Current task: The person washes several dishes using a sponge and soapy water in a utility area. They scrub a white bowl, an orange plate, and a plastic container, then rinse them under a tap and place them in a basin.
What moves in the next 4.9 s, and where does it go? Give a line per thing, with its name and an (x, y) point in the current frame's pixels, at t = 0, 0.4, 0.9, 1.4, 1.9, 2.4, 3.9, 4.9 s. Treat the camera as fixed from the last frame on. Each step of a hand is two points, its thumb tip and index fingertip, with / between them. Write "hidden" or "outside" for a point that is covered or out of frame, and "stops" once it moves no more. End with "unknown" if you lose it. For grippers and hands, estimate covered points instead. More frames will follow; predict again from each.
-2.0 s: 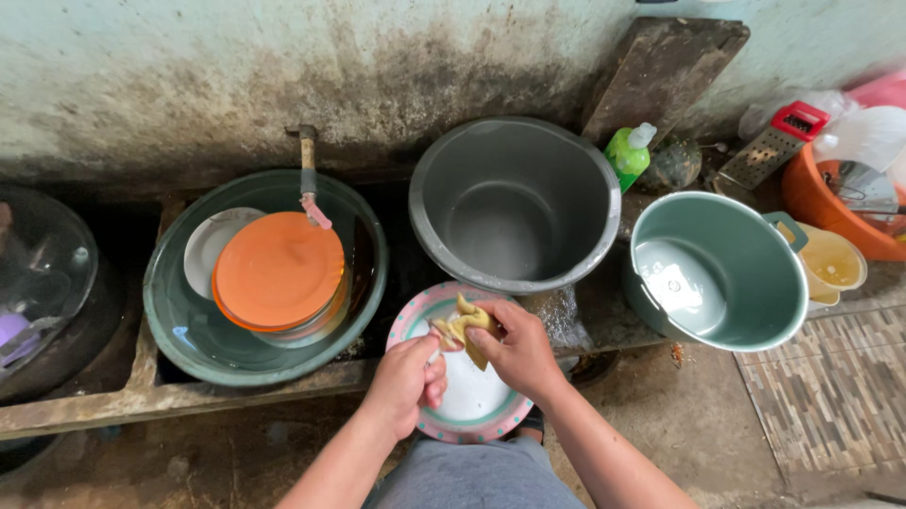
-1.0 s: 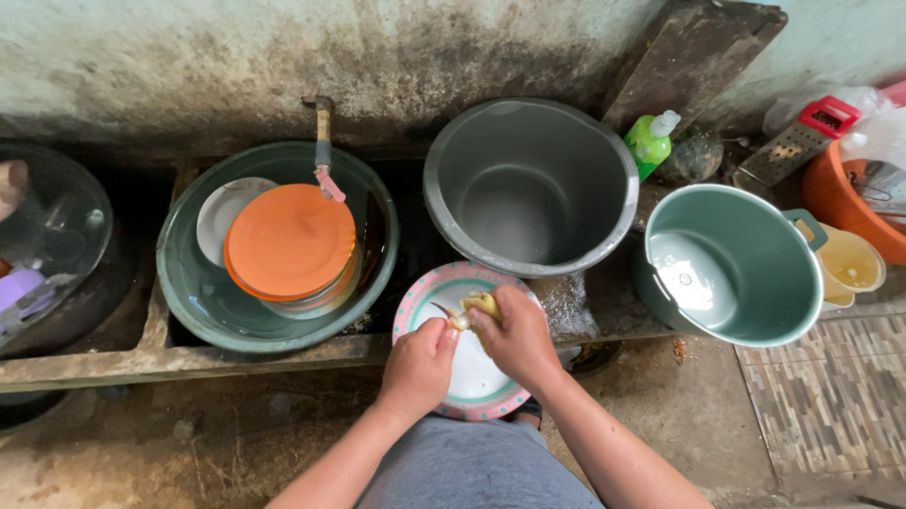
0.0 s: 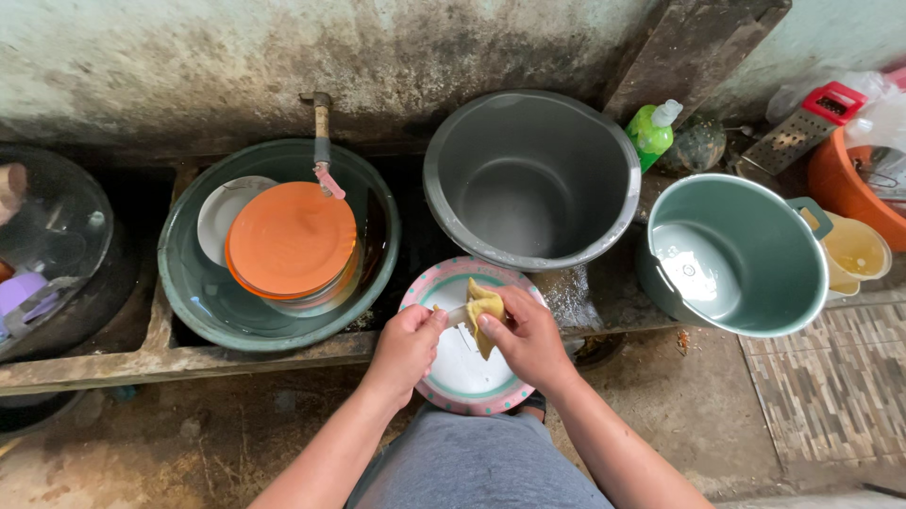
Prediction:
yellow sponge: (484, 314) (495, 313) (488, 318) (487, 317) (499, 310) (481, 313) (517, 287) (460, 301)
chopper blade with white shaft: (456, 317) (456, 311) (457, 316) (458, 322) (463, 307) (457, 312) (442, 302) (444, 316)
left hand: (443, 313)/(443, 333) (437, 308)/(436, 324) (437, 312)/(436, 330) (441, 315)/(450, 335) (440, 308)/(452, 329) (452, 314)/(455, 334) (444, 320)/(455, 314) (437, 319)/(450, 328)
right hand: (483, 321)/(480, 296) (491, 317)/(495, 299) (481, 325)/(483, 301) (486, 313)/(484, 303) (503, 293)/(492, 290) (473, 313)/(494, 296) (512, 290)/(510, 271) (473, 323)/(470, 299)

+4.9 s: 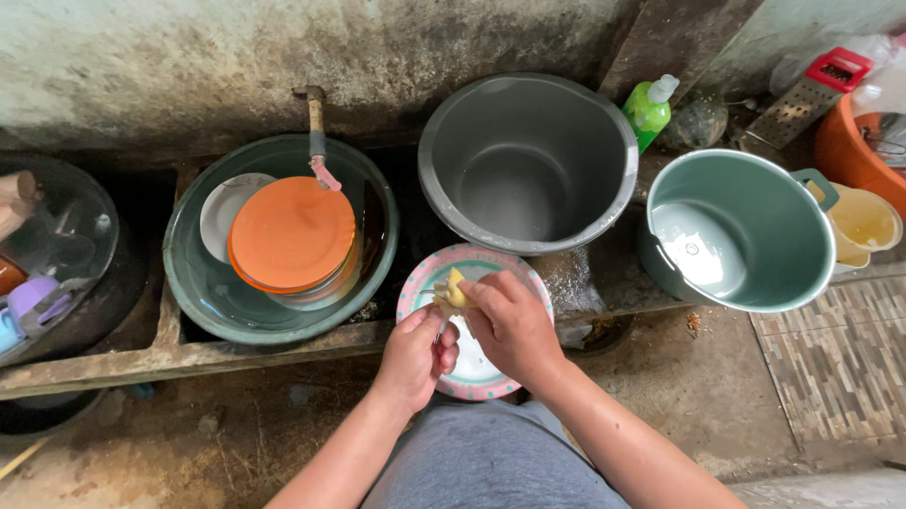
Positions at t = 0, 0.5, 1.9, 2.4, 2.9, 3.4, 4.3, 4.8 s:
yellow sponge: (456, 288) (475, 297) (498, 283) (486, 301) (502, 301) (481, 313) (488, 335) (491, 331)
chopper blade with white shaft: (443, 305) (444, 293) (468, 306) (462, 293) (478, 291) (453, 296) (469, 322) (468, 319)
left hand: (436, 309)/(450, 317) (429, 310)/(451, 306) (455, 319)/(467, 318) (454, 310)/(463, 311) (466, 345)/(482, 322) (456, 307)/(449, 294) (462, 316)/(455, 305) (459, 311)/(456, 304)
right hand: (470, 310)/(465, 285) (497, 307)/(492, 286) (496, 295)/(489, 257) (471, 315)/(465, 293) (483, 313)/(484, 286) (479, 334)/(471, 292) (481, 300)/(469, 319) (481, 304)/(470, 319)

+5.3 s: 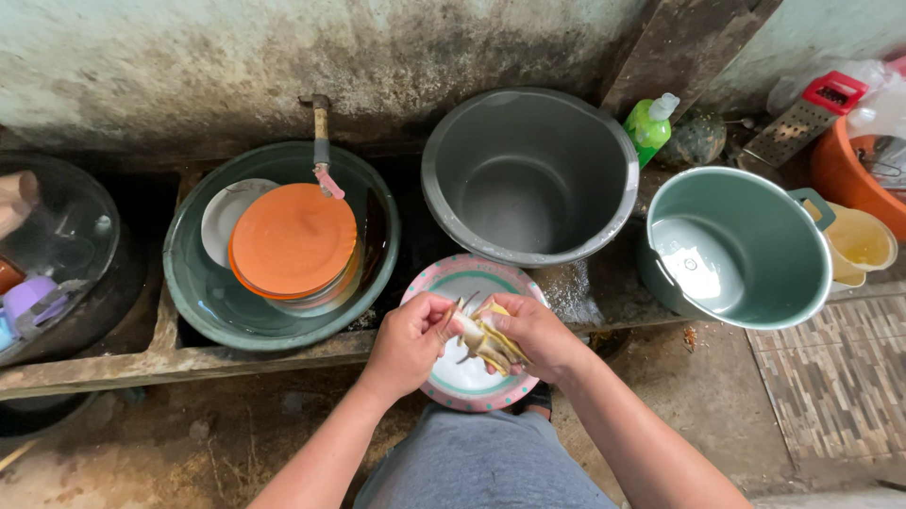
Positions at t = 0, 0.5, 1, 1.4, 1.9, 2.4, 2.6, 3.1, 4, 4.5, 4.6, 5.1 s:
yellow sponge: (498, 339) (481, 315) (480, 314) (478, 317) (492, 319) (496, 330) (495, 336) (497, 342) (480, 318) (482, 311) stops
chopper blade with white shaft: (467, 327) (457, 312) (453, 310) (451, 312) (458, 310) (455, 319) (452, 327) (453, 334) (446, 322) (450, 320) (448, 318) (442, 319)
left hand: (461, 318)/(456, 315) (446, 298)/(437, 301) (443, 295)/(430, 309) (440, 293)/(427, 310) (427, 306)/(419, 315) (438, 334)/(430, 288) (440, 344)/(445, 313) (445, 349)/(453, 323) (438, 323)/(445, 316) (434, 320)/(441, 316) (432, 317)/(440, 314) (451, 333)/(440, 311)
right hand: (487, 312)/(478, 321) (481, 308)/(467, 306) (491, 292)/(467, 279) (467, 320)/(459, 305) (487, 310)/(476, 311) (490, 310)/(480, 324) (487, 313)/(475, 330) (489, 316)/(469, 332) (463, 322)/(465, 309) (472, 307)/(472, 305) (467, 317)/(465, 305) (474, 304)/(475, 307)

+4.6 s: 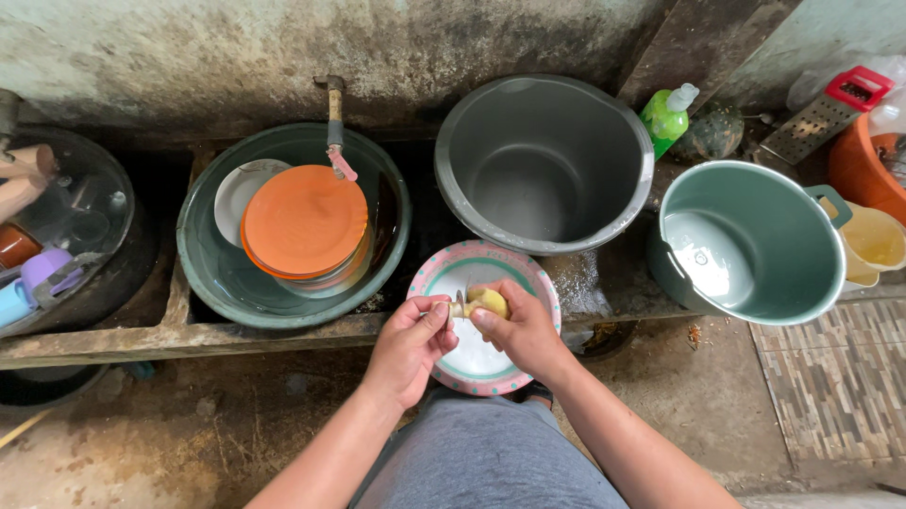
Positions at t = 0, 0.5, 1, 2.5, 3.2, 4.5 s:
yellow sponge: (490, 304) (487, 300) (486, 326) (510, 316) (465, 344) hidden
chopper blade with white shaft: (456, 310) (450, 310) (438, 298) (444, 306) (289, 246) (288, 232)
left hand: (440, 308)/(448, 305) (459, 323)/(448, 302) (445, 304)/(438, 295) (435, 310)/(439, 305) (292, 253)/(283, 243) (276, 209)/(270, 223)
right hand: (474, 308)/(473, 297) (482, 295)/(482, 299) (480, 311)/(483, 312) (506, 300)/(505, 304) (388, 300)/(389, 285) (317, 269)/(323, 257)

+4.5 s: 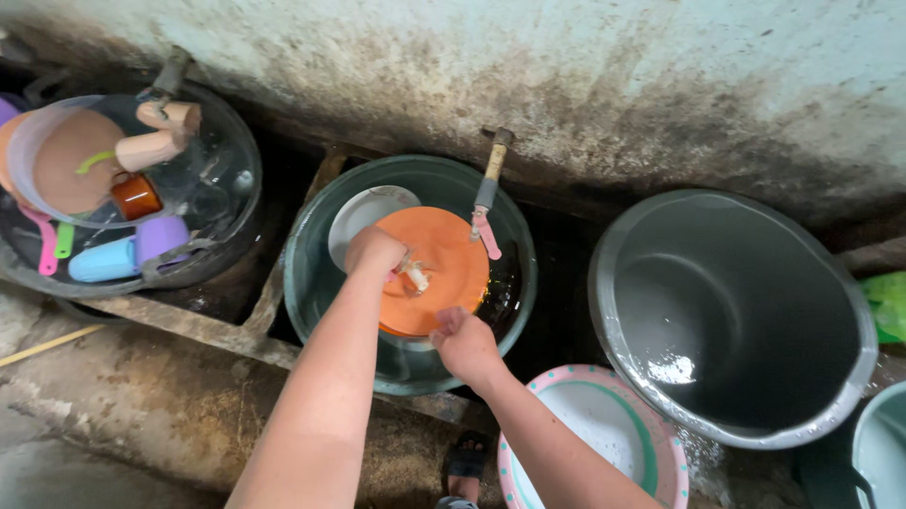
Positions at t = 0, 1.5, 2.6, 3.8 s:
chopper blade with white shaft: (413, 276) (382, 249) (427, 284) (382, 238)
left hand: (410, 248)/(399, 259) (373, 263)/(365, 260) (433, 322)/(440, 314) (312, 340)/(321, 335)
right hand: (434, 333)/(442, 318) (442, 265)/(449, 248) (439, 304)/(433, 314) (388, 244)/(394, 242)

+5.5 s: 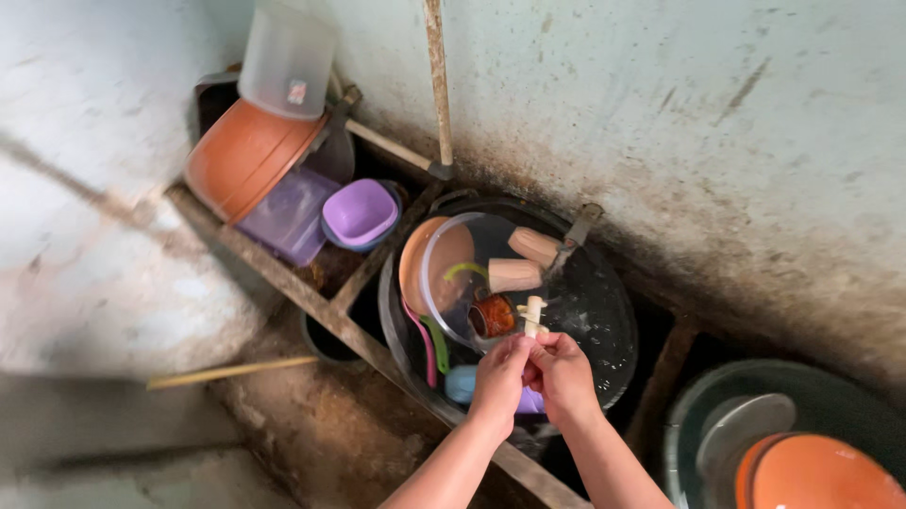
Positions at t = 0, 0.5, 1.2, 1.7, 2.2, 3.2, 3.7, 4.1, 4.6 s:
chopper blade with white shaft: (532, 317) (419, 238) hidden hidden hidden hidden hidden hidden hidden
left hand: (525, 337)/(533, 340) (418, 260)/(420, 263) (379, 227)/(368, 222) (498, 308)/(493, 292) outside outside outside outside outside
right hand: (531, 338)/(532, 339) (452, 310)/(448, 304) (539, 394)/(533, 395) outside outside unknown

